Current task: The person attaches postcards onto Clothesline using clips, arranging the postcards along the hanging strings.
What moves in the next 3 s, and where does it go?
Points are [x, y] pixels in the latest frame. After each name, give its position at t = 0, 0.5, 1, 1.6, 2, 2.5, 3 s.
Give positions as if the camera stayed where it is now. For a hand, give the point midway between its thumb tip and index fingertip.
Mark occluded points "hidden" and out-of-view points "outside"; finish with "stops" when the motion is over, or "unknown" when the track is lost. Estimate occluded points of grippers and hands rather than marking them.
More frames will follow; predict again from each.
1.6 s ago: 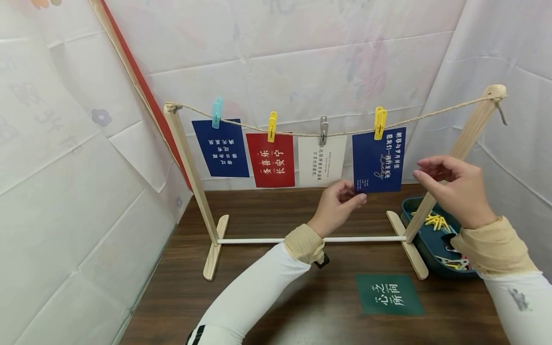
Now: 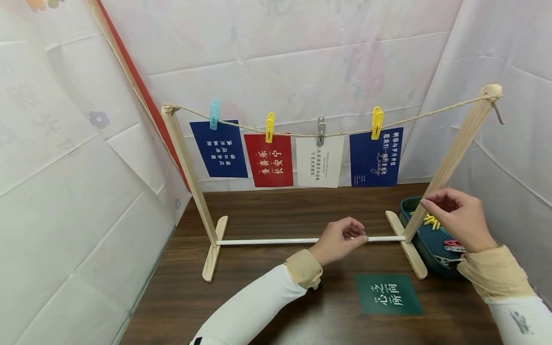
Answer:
left hand: [360, 236] [365, 250] [369, 265] [372, 284] [373, 291] [372, 292] [364, 290]
right hand: [419, 201] [421, 210] [427, 216] [433, 220] [434, 220] [435, 220] [437, 225]

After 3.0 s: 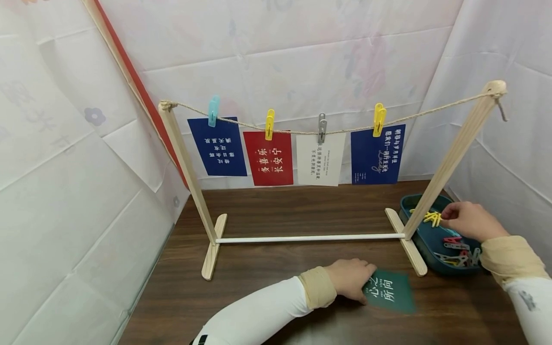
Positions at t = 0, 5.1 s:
dark green postcard: [385, 289] [383, 237]
left hand: [365, 289] [359, 239]

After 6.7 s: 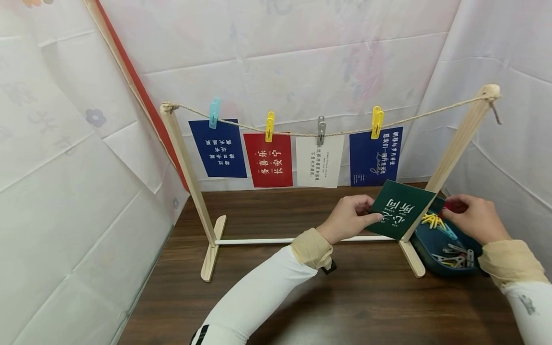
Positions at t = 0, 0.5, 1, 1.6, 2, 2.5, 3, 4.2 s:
dark green postcard: [399, 209] [408, 200] [411, 190] [418, 181] [421, 175] [424, 170] [428, 166] [427, 159]
red clothespin: [455, 205] [451, 202] [454, 197] [458, 191] [467, 179] [479, 161] [487, 148] [465, 124]
left hand: [374, 216] [382, 207] [386, 198] [392, 190] [395, 184] [398, 180] [400, 177] [403, 169]
right hand: [440, 209] [447, 202] [452, 196] [458, 190] [467, 180] [482, 163] [493, 150] [472, 125]

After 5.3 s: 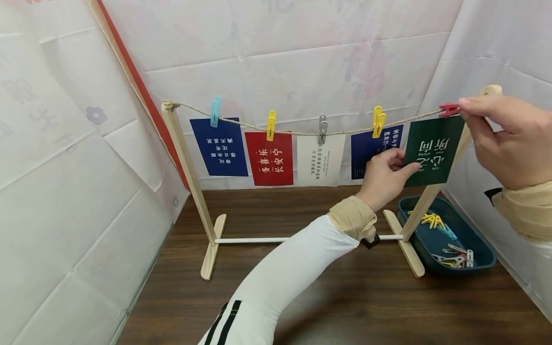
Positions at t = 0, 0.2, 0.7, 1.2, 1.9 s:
right hand: [458, 98] [456, 96] [448, 97] stops

